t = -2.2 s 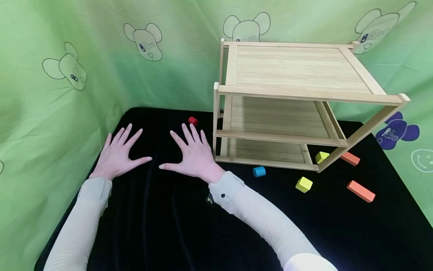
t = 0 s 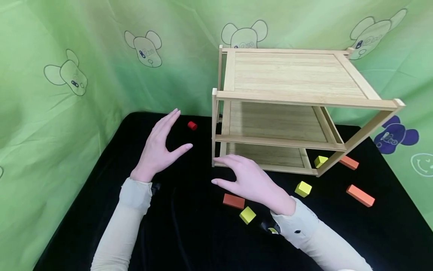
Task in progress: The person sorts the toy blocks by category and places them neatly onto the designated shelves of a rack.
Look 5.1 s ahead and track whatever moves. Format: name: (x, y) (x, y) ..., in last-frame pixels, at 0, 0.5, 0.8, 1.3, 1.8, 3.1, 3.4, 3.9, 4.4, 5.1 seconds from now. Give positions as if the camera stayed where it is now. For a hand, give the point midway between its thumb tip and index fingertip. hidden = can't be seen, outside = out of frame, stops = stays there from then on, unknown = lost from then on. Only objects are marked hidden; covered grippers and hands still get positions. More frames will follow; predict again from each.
orange rectangular block: (234, 201) (234, 201) (234, 201) (234, 201) (234, 201) (234, 199) (236, 194) (242, 183) (256, 172) (260, 168)
left hand: (198, 128) (216, 125) (225, 123) (229, 113) (225, 110) (226, 112) stops
right hand: (225, 170) (233, 175) (236, 179) (237, 185) (239, 192) (243, 202) (245, 197) (252, 185) (263, 174) (270, 170)

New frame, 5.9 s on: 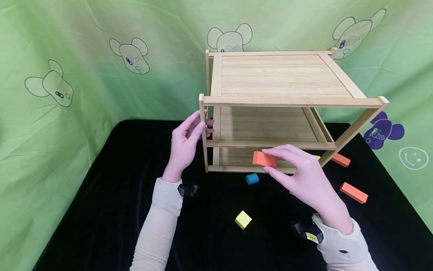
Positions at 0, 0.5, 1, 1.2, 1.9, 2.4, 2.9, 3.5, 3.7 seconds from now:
orange rectangular block: (265, 160) (265, 160) (269, 153) (272, 148) (277, 130) (276, 118) (275, 96) (262, 81) (260, 76)
right hand: (277, 162) (276, 163) (281, 155) (284, 149) (291, 132) (291, 119) (290, 98) (276, 83) (273, 78)

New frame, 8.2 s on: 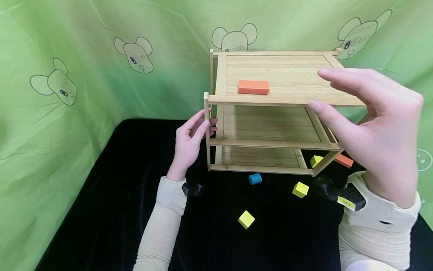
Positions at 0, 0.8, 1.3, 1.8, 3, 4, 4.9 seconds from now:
right hand: (331, 92) (354, 109) (366, 116) (386, 123) (411, 122) (374, 139) (361, 154)

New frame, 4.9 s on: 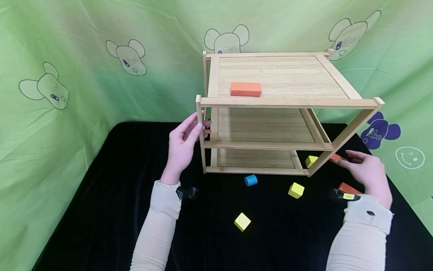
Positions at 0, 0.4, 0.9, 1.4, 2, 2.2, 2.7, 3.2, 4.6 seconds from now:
orange rectangular block: (336, 159) (338, 159) (338, 160) (339, 160) (344, 156) (347, 154) (354, 147) (362, 140) (387, 125)
right hand: (355, 154) (351, 157) (352, 161) (353, 161) (358, 157) (359, 156) (368, 150) (375, 143) (402, 131)

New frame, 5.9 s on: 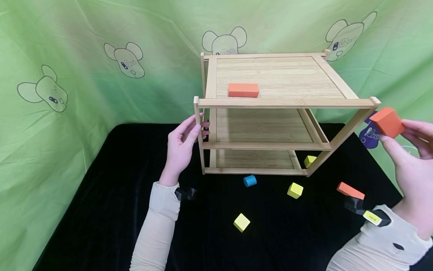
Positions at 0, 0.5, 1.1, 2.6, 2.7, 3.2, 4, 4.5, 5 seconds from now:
orange rectangular block: (387, 123) (378, 123) (367, 124) (320, 125) (320, 125) (316, 125) (313, 124) (314, 118) (315, 107)
right hand: (405, 128) (398, 128) (386, 130) (342, 130) (341, 130) (337, 130) (334, 129) (335, 123) (338, 111)

